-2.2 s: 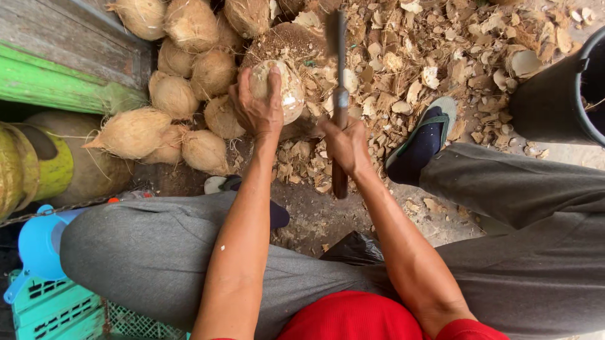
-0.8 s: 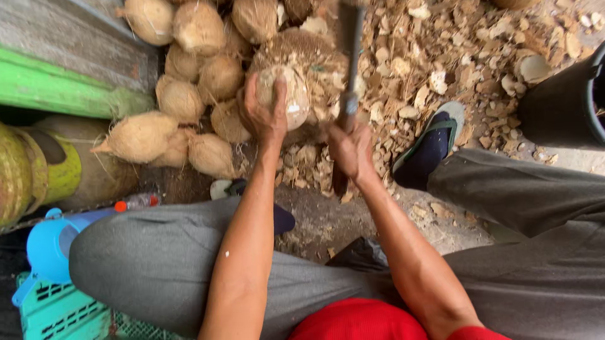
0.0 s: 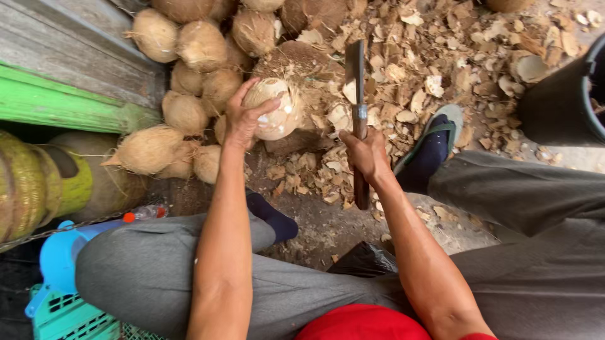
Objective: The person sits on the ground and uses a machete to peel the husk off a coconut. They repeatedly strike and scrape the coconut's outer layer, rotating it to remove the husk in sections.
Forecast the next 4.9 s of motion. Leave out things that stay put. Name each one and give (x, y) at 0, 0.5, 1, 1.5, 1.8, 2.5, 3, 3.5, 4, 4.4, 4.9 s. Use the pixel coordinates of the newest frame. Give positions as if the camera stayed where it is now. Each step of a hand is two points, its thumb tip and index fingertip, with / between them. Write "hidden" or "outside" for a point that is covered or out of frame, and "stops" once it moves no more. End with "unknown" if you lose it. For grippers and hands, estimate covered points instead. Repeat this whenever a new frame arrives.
machete with wooden handle: (360, 115) (320, 129) (339, 108) (313, 133) (325, 125) (312, 136) (316, 131) (324, 128) (322, 121) (314, 139) (318, 136)
left hand: (276, 102)/(259, 77) (265, 84)/(252, 80) (260, 89)/(252, 83) (251, 84)/(247, 87) (261, 85)/(253, 85) (263, 85)/(254, 84) (264, 82)/(256, 79) (258, 99)/(257, 92) (259, 95)/(246, 91) (260, 98)/(246, 91) (277, 99)/(244, 87)
right hand: (339, 133)/(346, 143) (310, 145)/(319, 157) (319, 137)/(319, 149) (305, 148)/(316, 160) (306, 139)/(315, 154) (301, 149)/(309, 160) (308, 153)/(314, 160) (312, 147)/(318, 156) (309, 141)/(314, 153) (309, 158)/(318, 169) (308, 156)/(318, 161)

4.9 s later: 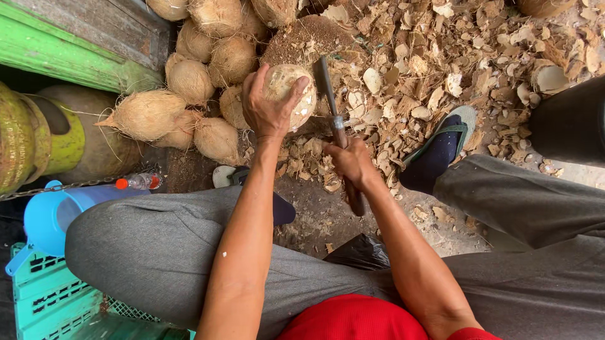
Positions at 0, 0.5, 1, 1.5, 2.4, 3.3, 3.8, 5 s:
machete with wooden handle: (337, 126) (338, 113) (337, 122) (341, 122) (335, 127) (349, 119) (365, 104) (347, 114)
left hand: (302, 82)/(267, 65) (283, 74)/(259, 80) (291, 76)/(266, 72) (290, 80)/(270, 69) (295, 74)/(272, 62) (284, 62)/(270, 72) (289, 63)/(265, 66) (279, 69)/(263, 76)
right hand: (325, 145)/(333, 151) (326, 138)/(332, 150) (326, 131)/(335, 147) (326, 141)/(336, 153) (325, 144)/(328, 154) (329, 130)/(331, 138) (332, 127)/(331, 136) (331, 135)/(337, 147)

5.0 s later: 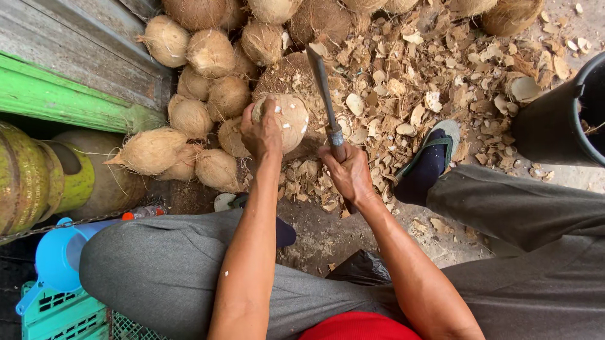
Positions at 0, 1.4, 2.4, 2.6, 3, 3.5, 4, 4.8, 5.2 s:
pale partly peeled coconut: (280, 124) (284, 121) (281, 121) (284, 123) (283, 131) (285, 125) (283, 119) (286, 112) (287, 108)
machete with wooden handle: (335, 132) (339, 134) (339, 147) (339, 147) (335, 144) (344, 134) (357, 122) (356, 116) (336, 121)
left hand: (268, 96)/(255, 104) (289, 103)/(266, 98) (283, 102)/(261, 95) (285, 104)/(263, 96) (290, 114)/(258, 97) (301, 128)/(257, 106) (260, 91)/(269, 104) (271, 83)/(277, 104) (268, 79)/(275, 103)
right hand: (322, 153)/(329, 164) (323, 149)/(328, 161) (345, 125)/(357, 111) (395, 84)/(418, 52) (326, 152)/(344, 148) (330, 152)/(338, 161) (343, 144)/(350, 148) (336, 144)/(343, 152) (324, 146)/(342, 163)

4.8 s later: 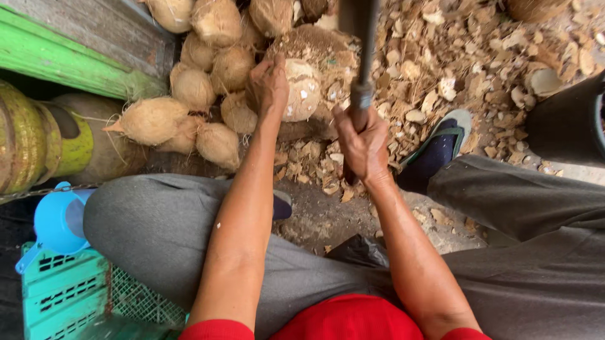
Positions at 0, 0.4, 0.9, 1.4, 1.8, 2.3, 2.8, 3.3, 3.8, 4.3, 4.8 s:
pale partly peeled coconut: (290, 90) (292, 86) (293, 93) (296, 94) (292, 97) (290, 91) (292, 88) (292, 99) stops
machete with wooden handle: (361, 92) (340, 96) (343, 100) (338, 114) (339, 112) (342, 98) (355, 94) (356, 104) (340, 122) (350, 105) (343, 116)
left hand: (277, 58)/(282, 81) (275, 54)/(280, 79) (280, 55)/(280, 85) (285, 57)/(287, 77) (281, 63)/(284, 74) (284, 66)/(288, 73) (283, 65)/(286, 72) (285, 69)/(284, 64) (277, 75)/(275, 73) (282, 78)/(274, 78) (283, 77)/(276, 74)
right hand: (338, 123)/(344, 132) (326, 125)/(343, 143) (332, 120)/(340, 133) (328, 129)/(340, 144) (329, 131)/(344, 146) (330, 126)/(342, 137) (339, 121)/(348, 138) (340, 122)/(351, 138) (326, 144)/(335, 153) (330, 129)/(340, 142) (331, 125)/(338, 139)

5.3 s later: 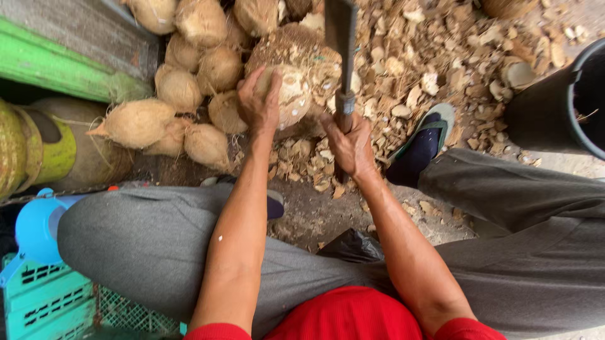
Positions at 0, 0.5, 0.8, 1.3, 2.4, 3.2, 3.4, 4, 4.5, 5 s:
pale partly peeled coconut: (282, 96) (272, 103) (275, 102) (277, 102) (275, 106) (274, 102) (274, 99) (280, 102) (278, 103) (272, 110)
machete with wooden handle: (345, 100) (328, 117) (320, 126) (343, 102) (329, 116) (340, 104) (326, 116) (323, 127) (333, 128) (328, 131)
left hand: (275, 77)/(262, 70) (272, 76)/(257, 72) (272, 81)/(254, 76) (269, 82)/(255, 80) (273, 83)/(259, 76) (281, 87)/(258, 73) (276, 80)/(249, 76) (283, 78)/(256, 73) (284, 91)/(263, 71) (270, 83)/(253, 81)
right hand: (327, 125)/(334, 133) (314, 134)/(324, 147) (311, 146)/(317, 153) (322, 125)/(327, 138) (317, 132)/(326, 144) (323, 126)/(329, 135) (316, 137)/(316, 146) (315, 141)/(319, 153) (320, 153)/(334, 162) (313, 155)/(319, 161)

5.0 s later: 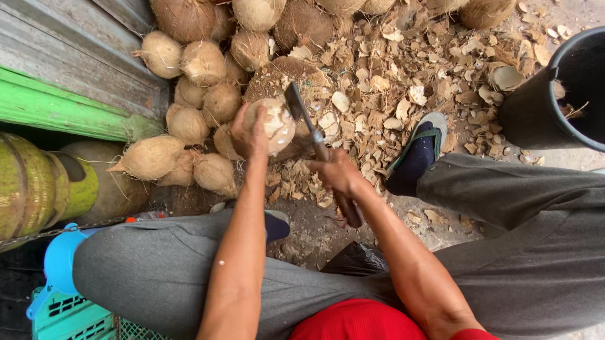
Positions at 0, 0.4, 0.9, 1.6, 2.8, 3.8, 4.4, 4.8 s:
pale partly peeled coconut: (267, 127) (268, 121) (270, 119) (262, 120) (268, 113) (272, 113) (275, 113) (275, 120)
machete with wooden handle: (318, 142) (312, 136) (337, 102) (311, 137) (311, 130) (328, 114) (314, 127) (326, 138)
left hand: (261, 103)/(247, 103) (263, 101)/(252, 96) (265, 101)/(253, 97) (268, 105)/(229, 106) (247, 84)/(248, 94) (258, 85)/(259, 93) (258, 80)/(261, 89) (257, 88)/(264, 100)
right hand: (306, 166)/(312, 170) (309, 154)/(314, 160) (317, 127)/(327, 141) (309, 155)/(310, 159) (307, 150)/(316, 160) (308, 140)/(319, 157) (309, 141)/(315, 153) (313, 145)/(323, 159)

